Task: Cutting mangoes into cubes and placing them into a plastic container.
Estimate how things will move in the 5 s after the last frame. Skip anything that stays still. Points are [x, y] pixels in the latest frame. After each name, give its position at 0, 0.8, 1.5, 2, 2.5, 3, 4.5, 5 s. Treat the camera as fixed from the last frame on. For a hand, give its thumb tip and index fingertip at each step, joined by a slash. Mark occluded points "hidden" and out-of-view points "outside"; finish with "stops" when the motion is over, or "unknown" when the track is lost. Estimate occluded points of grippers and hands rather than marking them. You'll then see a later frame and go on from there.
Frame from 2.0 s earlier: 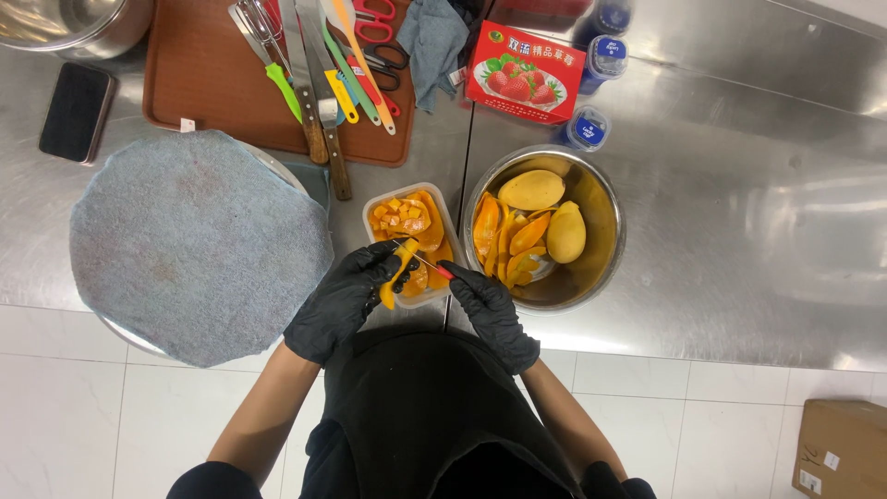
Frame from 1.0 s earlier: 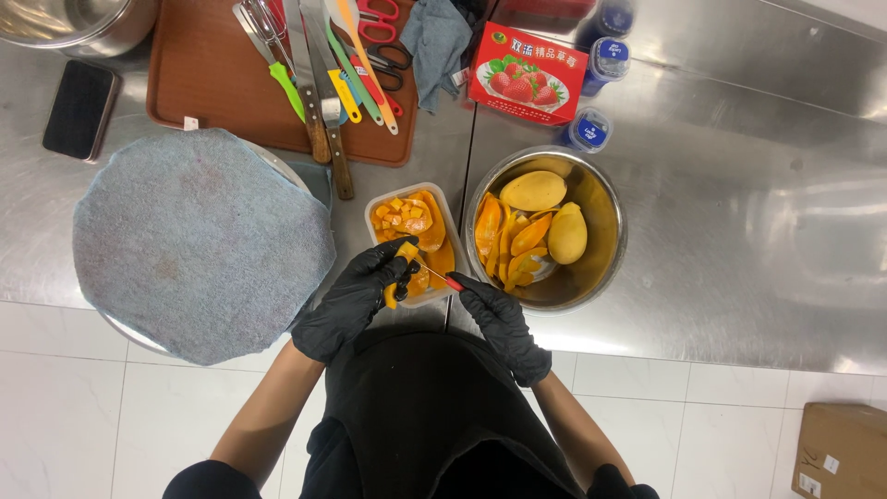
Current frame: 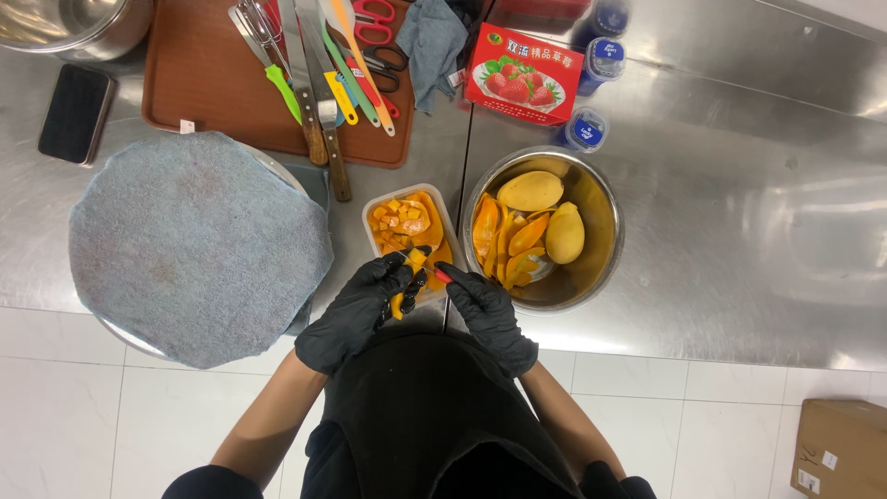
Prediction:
thin mango strip: [407, 279] [395, 270] [418, 270] [414, 270] [405, 269] [409, 269] [414, 261] [403, 259]
left hand: [408, 268]/[422, 261] [396, 267]/[401, 249] [411, 263]/[427, 260] [404, 262]/[420, 259] [394, 259]/[410, 251] [401, 260]/[417, 254] [404, 261]/[420, 260] [396, 263]/[406, 246]

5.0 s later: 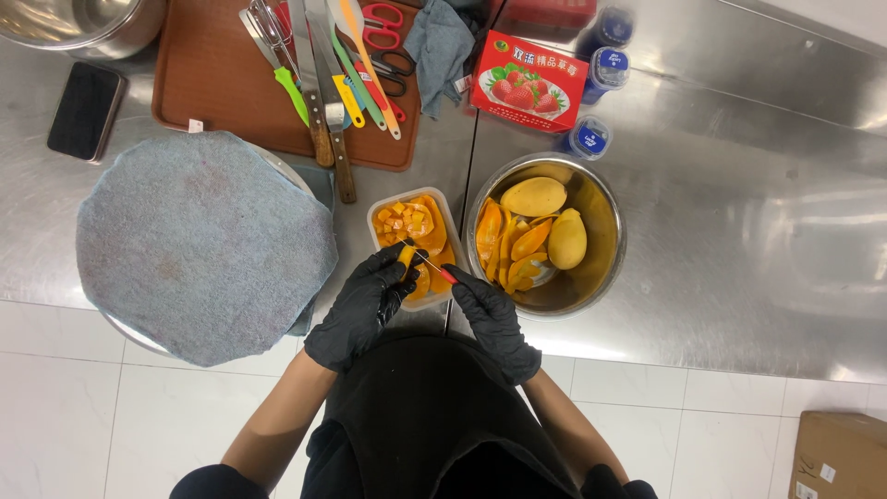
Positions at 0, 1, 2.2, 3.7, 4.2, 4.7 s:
red-handled paring knife: [439, 270] [440, 274] [431, 274] [433, 276] [454, 266] [496, 269]
left hand: [399, 264]/[409, 246] [401, 263]/[417, 251] [403, 265]/[417, 253] [402, 272]/[405, 257] [401, 254]/[410, 239] [423, 236]/[424, 219]
right hand: [456, 292]/[452, 270] [453, 291]/[452, 266] [445, 292]/[442, 268] [443, 295]/[444, 266] [474, 290]/[464, 281] [512, 291]/[503, 300]

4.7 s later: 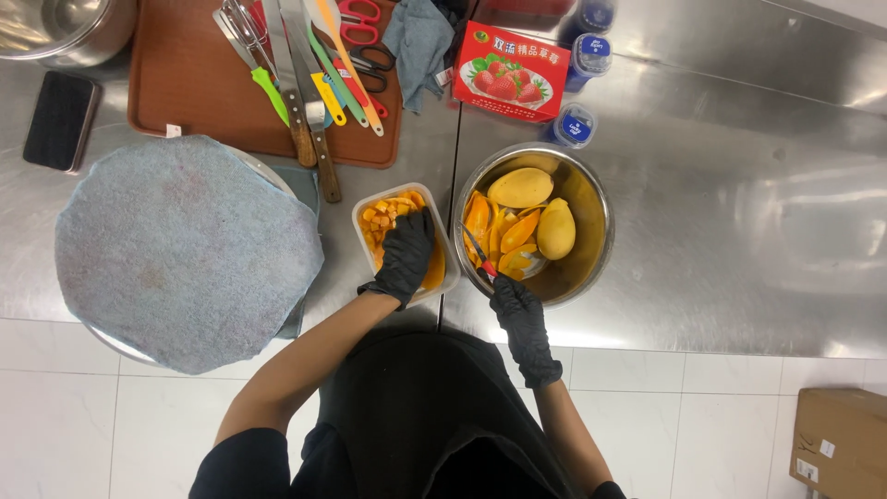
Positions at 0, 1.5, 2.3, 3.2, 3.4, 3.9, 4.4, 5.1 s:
red-handled paring knife: [484, 262] [444, 232] [481, 269] [455, 282] [454, 285] [453, 279] hidden hidden
clear plastic container: [405, 244] [401, 224] [424, 239] stops
broad mango slice: hidden hidden hidden [412, 224] [408, 224] [422, 252] [422, 256] [425, 260]
left hand: [410, 232]/[411, 215] [424, 201]/[400, 193] [456, 237]/[461, 244] [379, 191]/[401, 190] [373, 188]/[393, 181] [399, 207]/[424, 206] [398, 214]/[422, 211] [398, 220]/[417, 218]
right hand: [501, 284]/[492, 293] [449, 253]/[451, 233] [474, 285]/[462, 280] [461, 303]/[462, 270] [463, 303]/[458, 277] [458, 296]/[457, 270] [450, 276]/[448, 252] [440, 278]/[440, 253]

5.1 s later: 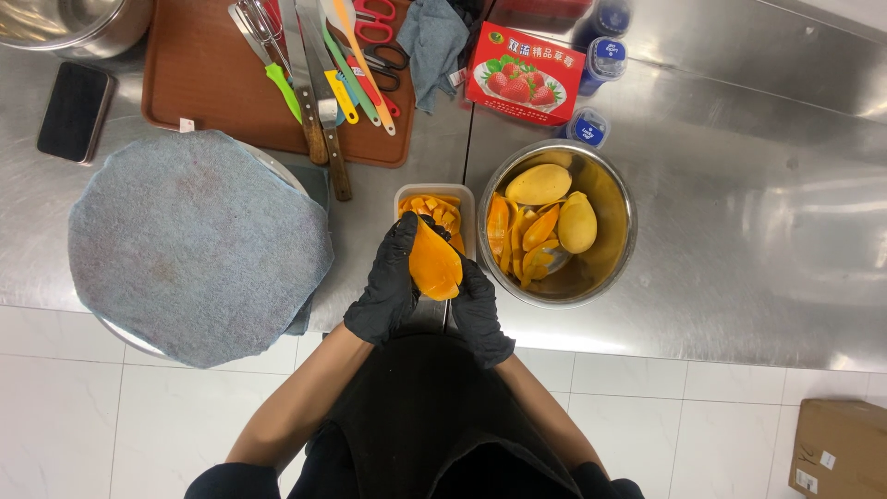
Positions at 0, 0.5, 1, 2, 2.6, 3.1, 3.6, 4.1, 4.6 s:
red-handled paring knife: hidden [446, 280] [456, 288] hidden [440, 261] [454, 290] [458, 294] [454, 276] [450, 260]
broad mango slice: [434, 262] [409, 245] [413, 234] [437, 265] [415, 257] [418, 236] [434, 259] [441, 269] [434, 256]
left hand: [408, 222]/[427, 220] [384, 203]/[404, 203] [386, 188]/[406, 185] [398, 219]/[438, 220] [395, 217]/[416, 217] [388, 192]/[411, 190] [406, 210]/[424, 218] [393, 226]/[436, 224] [411, 217]/[434, 213]
right hand: [448, 280]/[449, 255] [460, 303]/[455, 284] [465, 307]/[461, 284] [454, 285]/[453, 264] [457, 285]/[448, 273] [465, 310]/[460, 288] [461, 305]/[460, 278] [456, 295]/[456, 271] [460, 280]/[455, 267]

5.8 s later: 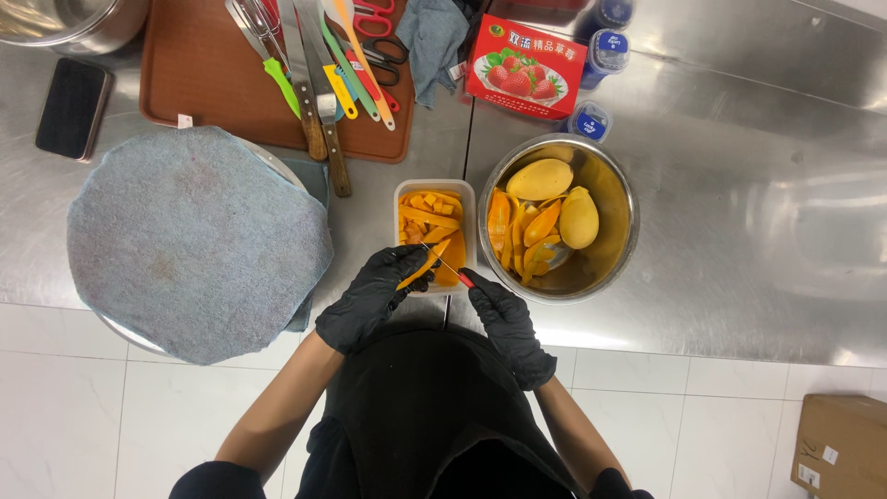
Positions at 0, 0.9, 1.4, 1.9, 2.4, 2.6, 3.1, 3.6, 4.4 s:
red-handled paring knife: [457, 274] [454, 277] [447, 283] [449, 283] [447, 290] [446, 289] [448, 281] [485, 265] [491, 264]
long mango strip: [430, 218] [430, 218] [430, 218] [430, 218] [430, 218] [430, 218] [430, 218] [447, 220] [447, 244]
left hand: [425, 254]/[433, 261] [412, 251]/[435, 247] [371, 236]/[391, 228] [379, 238]/[417, 243] [377, 224]/[431, 234] [377, 225]/[432, 234] [374, 227]/[429, 231] [441, 221]/[440, 202] [462, 224]/[470, 225]
right hand: [471, 295]/[466, 274] [465, 296]/[461, 271] [465, 303]/[455, 283] [462, 301]/[457, 277] [465, 307]/[456, 287] [463, 307]/[456, 286] [461, 298]/[458, 271] [498, 292]/[494, 278] [504, 291]/[503, 274]

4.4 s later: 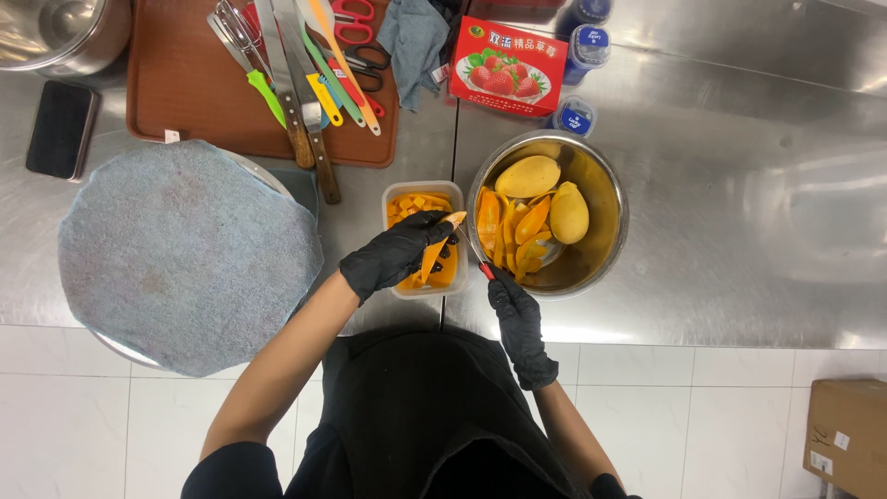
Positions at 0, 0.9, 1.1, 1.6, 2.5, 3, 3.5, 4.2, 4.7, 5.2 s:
red-handled paring knife: [482, 265] [450, 263] [447, 270] [444, 272] [441, 277] [445, 271] [441, 281] [438, 272] [439, 281] [436, 273]
long mango strip: [435, 247] [409, 267] [403, 270] [409, 276] [403, 273] [405, 274] [402, 267] stops
left hand: [450, 226]/[458, 227] [411, 253]/[418, 241] [406, 249]/[417, 245] [414, 261]/[425, 250] [408, 266]/[414, 240] [405, 273]/[410, 239] [403, 265]/[409, 230] [395, 268]/[408, 236] [399, 262]/[404, 222] [392, 261]/[408, 230]
right hand: [496, 292]/[495, 274] [465, 284]/[459, 264] [462, 291]/[457, 273] [457, 291]/[453, 268] [456, 296]/[450, 273] [459, 293]/[455, 272] [456, 301]/[450, 277] [456, 294]/[452, 276] [454, 300]/[447, 281] [451, 293]/[448, 268]

